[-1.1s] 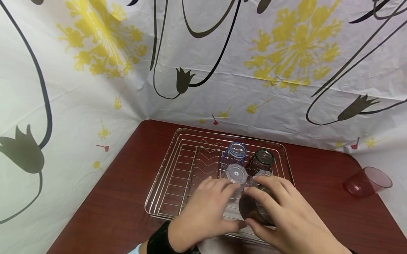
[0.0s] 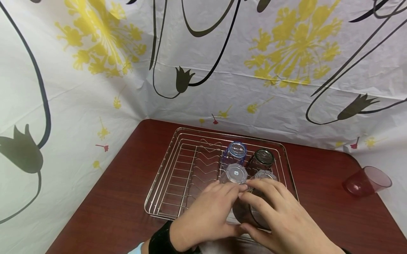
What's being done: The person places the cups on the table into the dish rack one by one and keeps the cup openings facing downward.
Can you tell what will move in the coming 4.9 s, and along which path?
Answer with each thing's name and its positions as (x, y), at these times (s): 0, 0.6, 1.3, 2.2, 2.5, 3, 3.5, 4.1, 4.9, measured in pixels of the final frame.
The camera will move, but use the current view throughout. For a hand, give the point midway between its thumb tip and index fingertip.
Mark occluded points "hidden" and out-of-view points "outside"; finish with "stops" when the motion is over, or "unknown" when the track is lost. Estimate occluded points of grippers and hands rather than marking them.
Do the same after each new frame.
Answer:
dark smoky rounded cup: (251, 207) (248, 205) (244, 198) (229, 195) (211, 178) (198, 161) (188, 145) (186, 140) (189, 141)
left hand: (249, 209) (244, 206) (243, 198) (243, 194) (226, 175) (209, 156) (197, 139) stops
right hand: (243, 211) (249, 212) (251, 203) (250, 201) (266, 190) (278, 187) (280, 191) (281, 198) (282, 198)

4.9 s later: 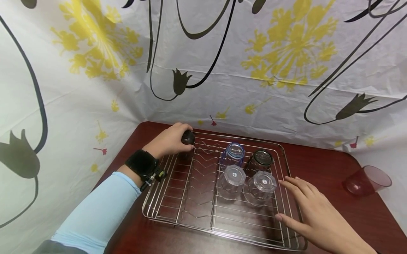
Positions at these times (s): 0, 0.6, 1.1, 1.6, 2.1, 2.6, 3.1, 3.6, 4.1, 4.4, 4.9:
left hand: (195, 139) (195, 142) (195, 143) (196, 140) (198, 141) (195, 152) (208, 176) (216, 190) (215, 188) (214, 188) (216, 191)
right hand: (280, 200) (280, 201) (279, 202) (278, 203) (278, 198) (277, 196) (276, 196) (275, 198) (273, 201) (276, 200) (296, 189)

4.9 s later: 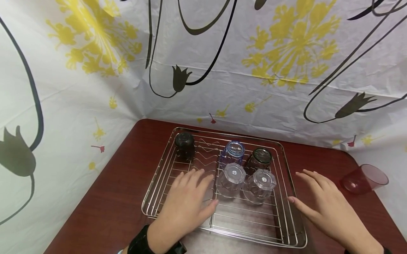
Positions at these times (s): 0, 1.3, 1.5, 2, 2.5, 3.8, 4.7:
translucent pink cup: (364, 180) (364, 180) (364, 180) (364, 180) (358, 177) (357, 177) (343, 172)
right hand: (296, 187) (348, 170) (359, 168) (369, 164) (370, 163) (364, 164) (340, 163)

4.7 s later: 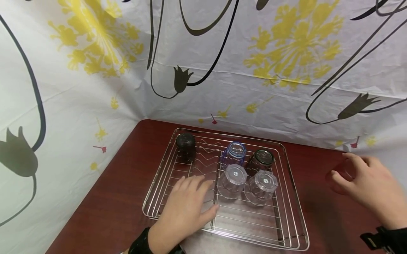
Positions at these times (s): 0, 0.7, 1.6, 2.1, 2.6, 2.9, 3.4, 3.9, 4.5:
translucent pink cup: (347, 174) (333, 176) (297, 175) (273, 179) (256, 181) (247, 187) (235, 198) (230, 201) (227, 195)
left hand: (217, 196) (218, 195) (219, 200) (219, 199) (221, 199) (225, 200) (229, 204) (230, 201) (221, 196)
right hand: (342, 165) (329, 164) (293, 168) (268, 172) (248, 174) (239, 182) (226, 197) (223, 201) (231, 196)

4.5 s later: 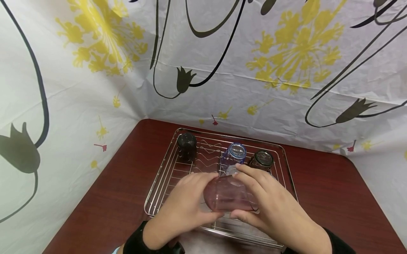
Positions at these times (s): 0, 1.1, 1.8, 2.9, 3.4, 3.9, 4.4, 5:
translucent pink cup: (230, 194) (225, 196) (221, 198) (195, 173) (187, 162) (182, 158) stops
left hand: (223, 196) (228, 196) (233, 199) (206, 172) (196, 159) (190, 154) stops
right hand: (235, 195) (234, 195) (229, 198) (248, 192) (251, 196) (253, 198) (255, 199) (260, 201)

